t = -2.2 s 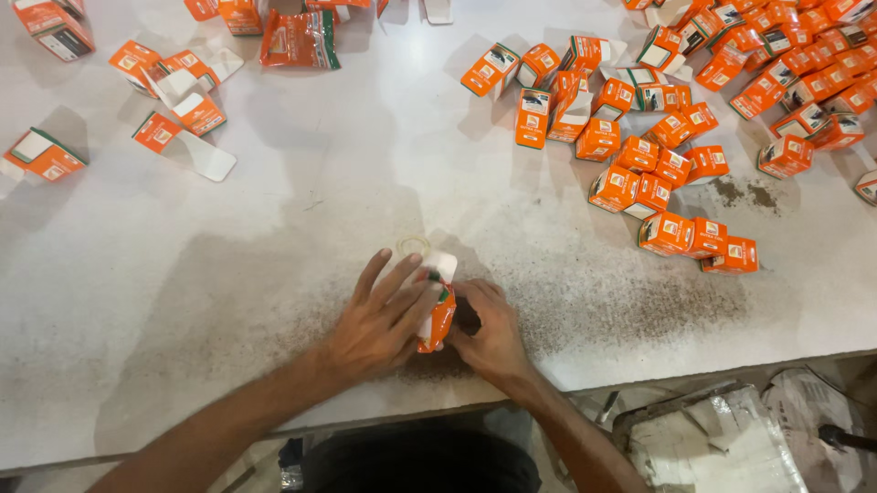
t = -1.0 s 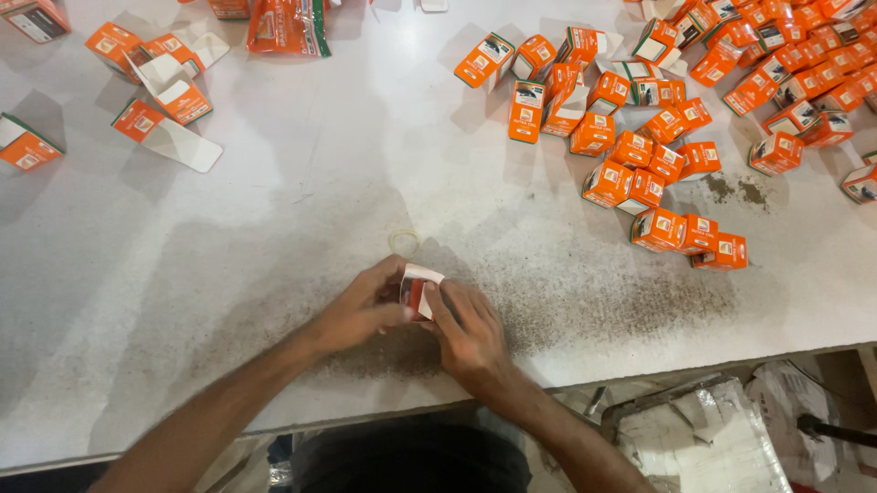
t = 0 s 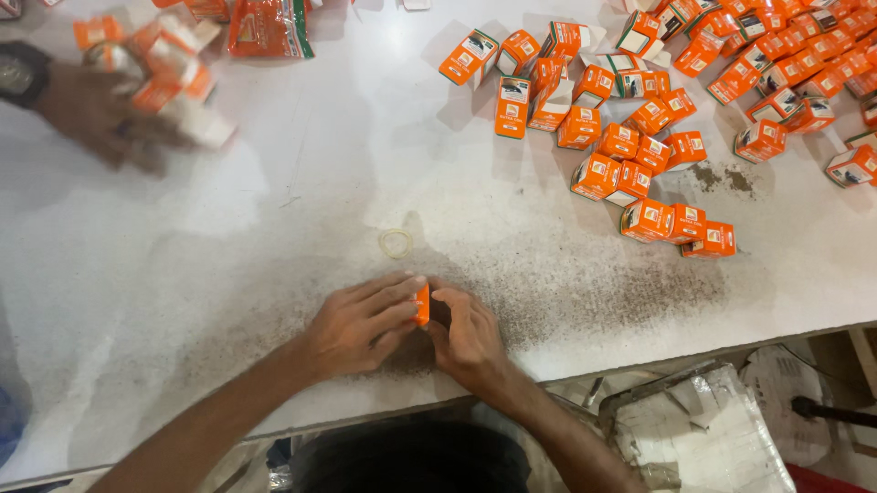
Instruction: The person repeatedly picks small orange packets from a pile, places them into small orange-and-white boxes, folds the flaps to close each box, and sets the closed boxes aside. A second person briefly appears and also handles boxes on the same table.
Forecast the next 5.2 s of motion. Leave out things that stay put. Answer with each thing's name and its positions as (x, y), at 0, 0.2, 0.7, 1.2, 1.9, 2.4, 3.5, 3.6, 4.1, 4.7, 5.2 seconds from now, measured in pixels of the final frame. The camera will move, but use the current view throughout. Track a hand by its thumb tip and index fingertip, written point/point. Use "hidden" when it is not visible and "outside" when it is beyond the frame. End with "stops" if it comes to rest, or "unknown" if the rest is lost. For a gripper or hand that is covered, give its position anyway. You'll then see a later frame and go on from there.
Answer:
small orange-and-white box: (419, 304) (422, 299) (471, 270) (617, 170) (628, 182) stops
small orange-and-white box: (511, 107) (511, 107) (511, 107) (552, 183) (509, 225) (473, 292) (478, 280) (477, 281) (490, 287) (497, 297) (586, 235)
small orange packet: (269, 27) (269, 27) (269, 27) (269, 27) (436, 102) (471, 312) (470, 278) (470, 278) hidden hidden hidden
left hand: (398, 327)/(410, 308) (410, 310)/(413, 296) (464, 294)/(470, 271) (549, 165)/(565, 145) (446, 167)/(446, 103) (476, 320)/(464, 317) (487, 275)/(467, 264) (489, 280)/(471, 270) (498, 283)/(495, 281) (490, 319)/(500, 307) (554, 251)/(557, 234)
right hand: (430, 317)/(438, 292) (426, 313)/(439, 288) (496, 283)/(497, 241) (536, 212)/(602, 158) (525, 243)/(543, 197) (481, 313)/(485, 272) (483, 307)/(509, 259) (488, 309)/(514, 269) (502, 308)/(515, 281) (500, 317)/(526, 289) (579, 255)/(608, 215)

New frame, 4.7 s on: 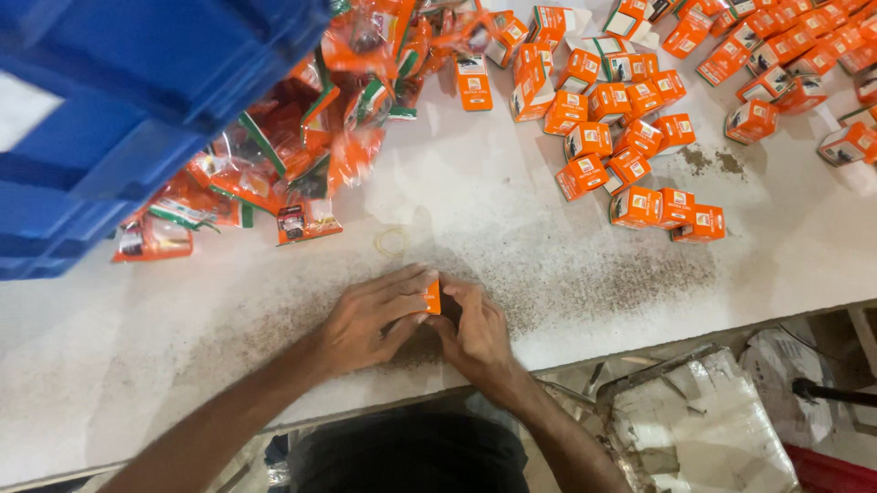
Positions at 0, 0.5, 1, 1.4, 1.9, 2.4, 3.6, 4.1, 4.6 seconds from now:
small orange-and-white box: (429, 294) (522, 224) (680, 154) stops
small orange-and-white box: (533, 96) (533, 96) (585, 123) (471, 300) (460, 306) (459, 308) (452, 301) (452, 305) (542, 228)
small orange packet: hidden hidden hidden (401, 224) (406, 263) (453, 319) hidden hidden hidden
left hand: (414, 318)/(423, 305) (469, 246)/(469, 229) (569, 134)/(578, 116) (388, 262)/(401, 229) (389, 284)/(394, 258) (446, 338)/(457, 296) (445, 302)/(455, 279) (436, 327)/(440, 315) (485, 242)/(491, 206)
right hand: (430, 315)/(451, 287) (510, 249)/(534, 207) (585, 216)/(678, 159) (459, 328)/(479, 275) (450, 343)/(467, 300) (460, 329)/(465, 289) (457, 331)/(463, 299) (453, 328)/(479, 294) (528, 257)/(567, 207)

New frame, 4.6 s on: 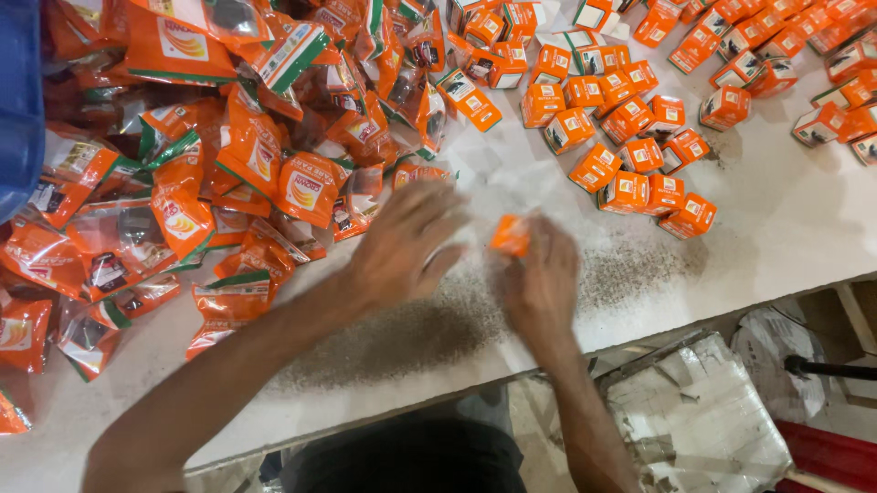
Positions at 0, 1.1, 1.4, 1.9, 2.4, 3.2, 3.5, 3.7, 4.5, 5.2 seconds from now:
small orange-and-white box: (511, 236) (624, 193) stops
small orange-and-white box: (470, 101) (470, 306) (458, 338) (448, 322) (436, 318) (460, 320) (451, 321) (446, 317) (453, 291) hidden
small orange packet: (419, 175) (433, 262) (448, 343) (452, 338) (435, 322) hidden hidden hidden hidden hidden
pile of orange packets: (219, 144) (219, 144) (219, 144) (219, 144) (219, 144) (219, 144) (219, 144) (219, 144) (219, 144) (90, 129)
left hand: (460, 252)/(463, 220) (411, 290)/(435, 264) (427, 369)/(435, 361) (444, 340)/(434, 316) (448, 327)/(439, 304) (448, 340)/(460, 310) (442, 352)/(450, 330) (432, 352)/(443, 335) (431, 347)/(457, 312) (140, 248)/(6, 192)
right hand: (503, 262)/(534, 215) (464, 338)/(480, 301) (453, 355)/(446, 313) (444, 358)/(454, 314) (464, 352)/(467, 314) (465, 348)/(461, 317) (462, 343)/(477, 322) (458, 343)/(473, 321) (458, 320)/(461, 262) (299, 237)/(235, 123)

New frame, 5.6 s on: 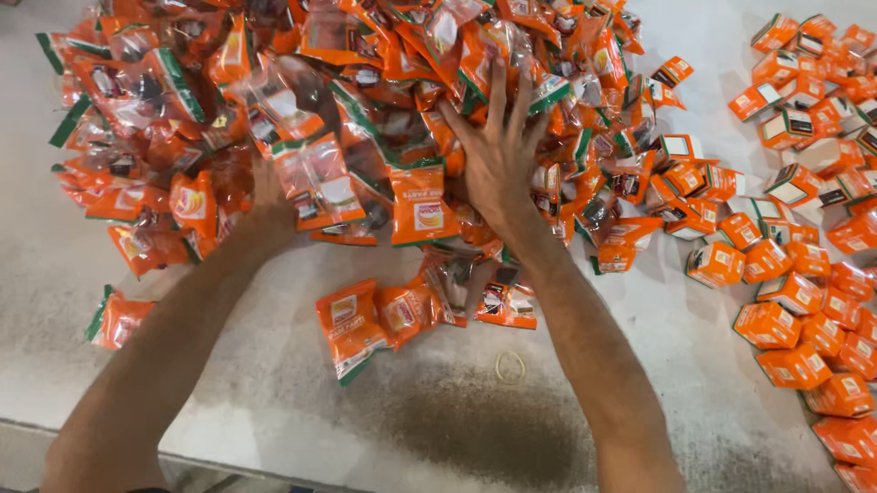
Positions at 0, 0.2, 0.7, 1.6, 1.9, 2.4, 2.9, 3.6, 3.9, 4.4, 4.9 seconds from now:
small orange-and-white box: hidden hidden hidden hidden hidden (775, 235) (695, 259) outside outside outside outside
small orange-and-white box: hidden hidden hidden hidden hidden (768, 234) (629, 290) (572, 459) stops
small orange packet: hidden hidden hidden hidden hidden hidden (488, 329) (465, 316) (456, 310) (377, 469) outside
pile of orange packets: (349, 130) (349, 107) (431, 137) (607, 136) (634, 157) (260, 344) stops
left hand: (319, 179)/(316, 124) (288, 125)/(301, 78) (282, 162)/(244, 47) (621, 271)/(641, 170) (620, 309)/(636, 200) (591, 289)/(627, 273) (467, 381)/(482, 321) (488, 261)/(497, 239) (465, 329)/(469, 271) (373, 485)/(378, 470) outside
right hand: (474, 133)/(434, 88) (465, 123)/(449, 53) (553, 144)/(578, 93) (784, 231)/(791, 147) (776, 204)/(791, 163) (736, 245)/(792, 191) (665, 278)/(702, 232) outside outside outside outside

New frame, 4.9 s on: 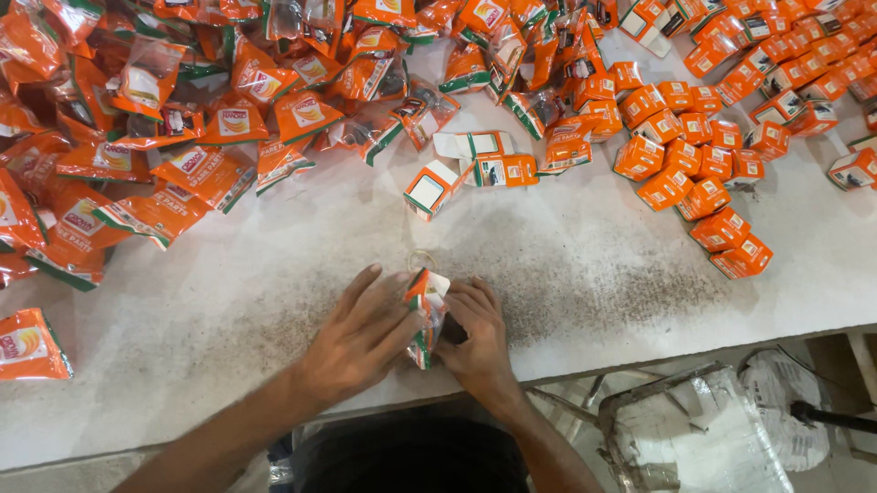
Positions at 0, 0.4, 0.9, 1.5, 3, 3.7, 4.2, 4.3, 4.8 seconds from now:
small orange-and-white box: (430, 301) (425, 307) (423, 318) (421, 319) (425, 333) (682, 250) stops
small orange-and-white box: (432, 189) (432, 189) (432, 189) (432, 189) (432, 189) (504, 282) (482, 304) (467, 312) (468, 332)
left hand: (407, 343)/(418, 316) (410, 350)/(422, 321) (430, 316)/(419, 292) (417, 307)/(411, 307) (402, 366)/(414, 344) (478, 305)/(487, 266) (433, 249)/(448, 216) (453, 270)/(452, 243) (420, 326)/(439, 309)
right hand: (427, 335)/(435, 297) (424, 339)/(433, 304) (415, 346)/(433, 303) (417, 345)/(454, 300) (420, 350)/(450, 311) (513, 338)/(507, 307) (468, 337)/(504, 287) (451, 342)/(494, 288) (458, 360)/(474, 324)

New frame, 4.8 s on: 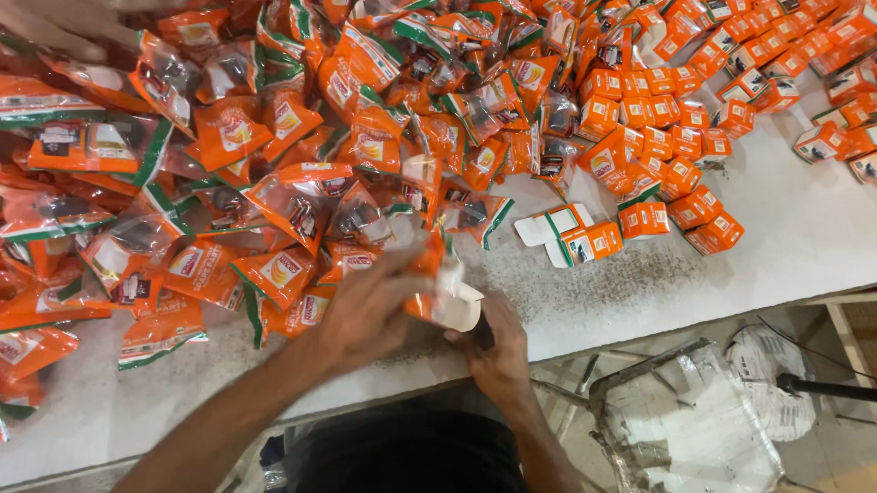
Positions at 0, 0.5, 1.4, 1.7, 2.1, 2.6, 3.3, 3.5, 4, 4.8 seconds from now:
small orange-and-white box: (458, 307) (448, 298) (438, 309) (434, 312) (432, 314) (430, 332) (653, 260) (653, 260) hidden hidden
small orange-and-white box: hidden hidden hidden hidden hidden hidden hidden hidden outside (416, 331)
small orange packet: (430, 274) (442, 322) (434, 313) (425, 315) hidden hidden hidden hidden hidden hidden
small orange packet: (351, 263) (351, 263) (351, 263) (351, 263) (351, 263) (351, 263) (351, 263) (351, 263) (351, 263) (327, 274)
left hand: (413, 302)/(429, 283) (430, 341)/(442, 306) (431, 305)/(423, 284) (414, 317)/(423, 307) (423, 322)/(437, 301) (412, 360)/(417, 346) (424, 337)/(435, 301) (429, 345)/(438, 304) (441, 340)/(450, 300) (339, 332)/(342, 287)
right hand: (451, 335)/(463, 301) (462, 329)/(458, 294) (436, 337)/(457, 300) (434, 337)/(436, 301) (438, 342)/(436, 324) (437, 351)/(453, 321) (576, 213)/(609, 166) (598, 186)/(649, 129) (645, 29)/outside (426, 373)/(429, 325)

